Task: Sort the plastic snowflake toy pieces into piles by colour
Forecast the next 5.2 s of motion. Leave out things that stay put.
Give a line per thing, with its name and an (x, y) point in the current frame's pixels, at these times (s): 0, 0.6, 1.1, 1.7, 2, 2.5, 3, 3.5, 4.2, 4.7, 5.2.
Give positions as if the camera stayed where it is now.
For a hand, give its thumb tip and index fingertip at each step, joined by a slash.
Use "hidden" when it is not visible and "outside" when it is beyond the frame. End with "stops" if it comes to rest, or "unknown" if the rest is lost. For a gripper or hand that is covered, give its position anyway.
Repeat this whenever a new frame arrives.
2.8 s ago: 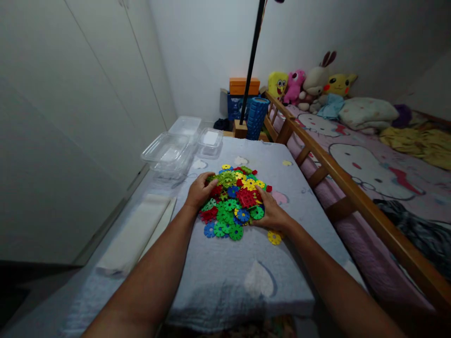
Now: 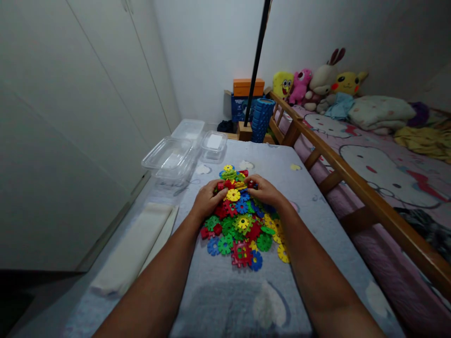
left hand: (227, 190)/(227, 183) (219, 184)/(218, 178) (225, 189)/(224, 182) (224, 190)/(223, 183) (226, 191)/(225, 184) (225, 189)/(225, 182) (219, 184)/(218, 181) (224, 187)/(224, 178) (220, 185)/(217, 175) (221, 185)/(221, 177) (213, 182)/(211, 176)
right hand: (248, 191)/(243, 185) (241, 225)/(235, 202) (239, 218)/(235, 205) (274, 253)/(283, 217) (263, 231)/(270, 204) (236, 206)/(244, 184) (277, 183)/(279, 180) (239, 194)/(240, 183) (232, 167)/(235, 161) (236, 190)/(235, 189) (259, 182)/(259, 177)

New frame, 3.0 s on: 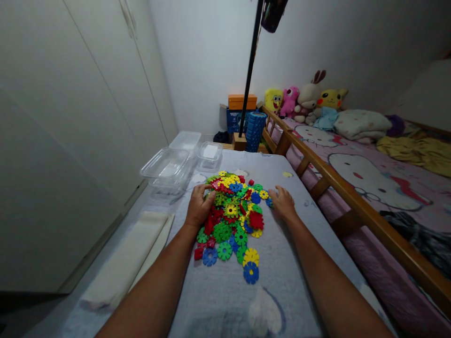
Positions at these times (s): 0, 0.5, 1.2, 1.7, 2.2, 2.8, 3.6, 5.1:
left hand: (214, 192)/(214, 189) (219, 195)/(220, 186) (215, 192)/(213, 182) (216, 193)/(217, 185) (209, 189)/(207, 184) (217, 193)/(216, 188) (214, 192)/(212, 186) (232, 186)/(230, 177)
right hand: (270, 190)/(273, 187) (234, 201)/(236, 191) (227, 176)/(230, 170) (232, 197)/(230, 197) (254, 189)/(254, 184) (231, 193)/(228, 186) (236, 215)/(231, 210) (262, 210)/(259, 201)

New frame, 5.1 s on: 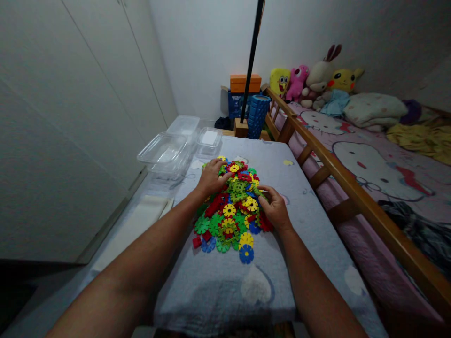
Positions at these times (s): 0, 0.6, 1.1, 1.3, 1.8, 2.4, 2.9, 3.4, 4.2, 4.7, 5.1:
pile of colourful plastic snowflake pieces: (231, 207) (232, 205) (233, 209) (233, 209) (231, 209) (233, 204) (235, 202) (233, 198) stops
left hand: (230, 173)/(228, 165) (227, 169)/(226, 169) (242, 164)/(236, 161) (241, 172)/(238, 169) (234, 183)/(232, 172) (230, 256)/(228, 206) (235, 233)/(229, 198) (231, 210)/(224, 180) (230, 224)/(222, 192) (233, 222)/(228, 190) (211, 171)/(213, 175)
right hand: (259, 197)/(256, 189) (264, 194)/(260, 191) (268, 190)/(264, 188) (266, 190)/(263, 186) (264, 191)/(260, 189) (260, 202)/(262, 188) (242, 248)/(252, 205) (237, 214)/(247, 187) (239, 209)/(245, 187) (263, 189)/(262, 181) (271, 195)/(269, 190)

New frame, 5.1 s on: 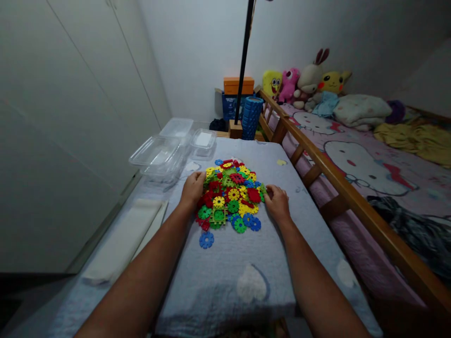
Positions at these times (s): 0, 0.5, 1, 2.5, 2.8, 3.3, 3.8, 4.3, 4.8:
light green triangular piece: (263, 191) (262, 189) (269, 171) (268, 154) stops
right hand: (266, 195)/(264, 189) (266, 194)/(266, 188) (270, 177)/(272, 179) (269, 163)/(266, 158) (269, 162)/(267, 158) (268, 163)/(270, 159) (268, 160)/(270, 157) (270, 161)/(271, 156) (265, 166)/(267, 164)

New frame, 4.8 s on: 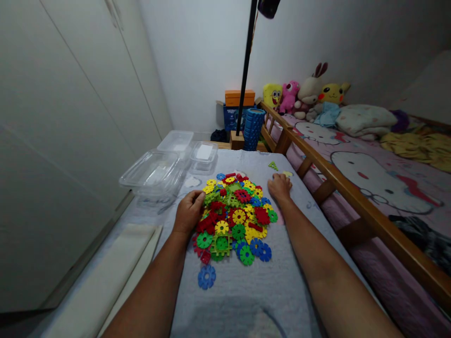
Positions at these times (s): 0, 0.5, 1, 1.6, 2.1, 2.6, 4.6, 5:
light green toothed square piece: hidden hidden hidden hidden hidden hidden (257, 170) (274, 172)
right hand: (271, 180)/(273, 178) (271, 179)/(272, 176) (259, 190)/(257, 188) (258, 190)/(256, 188) (243, 174)/(242, 172) (224, 186)/(223, 184) (261, 173)/(263, 174) (282, 175)/(282, 173)

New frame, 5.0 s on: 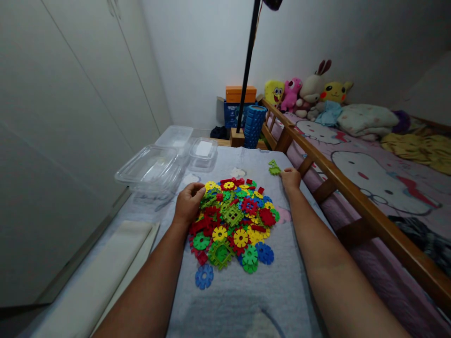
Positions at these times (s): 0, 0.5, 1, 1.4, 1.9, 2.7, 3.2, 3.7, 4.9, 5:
small red plastic piece: (261, 191) (261, 191) (261, 188) (256, 171) (246, 164) stops
small red plastic piece: (249, 182) (249, 182) (249, 182) (249, 182) (249, 182) (249, 182) (249, 182) (252, 173) (247, 167) (247, 167)
right hand: (282, 174)/(283, 172) (278, 179)/(273, 176) (260, 193)/(259, 188) (255, 173)/(256, 172) (246, 166)/(245, 163) (265, 176)/(260, 172) (253, 177)/(252, 176) (252, 176)/(250, 174) (249, 179)/(244, 173) (247, 181)/(242, 176)

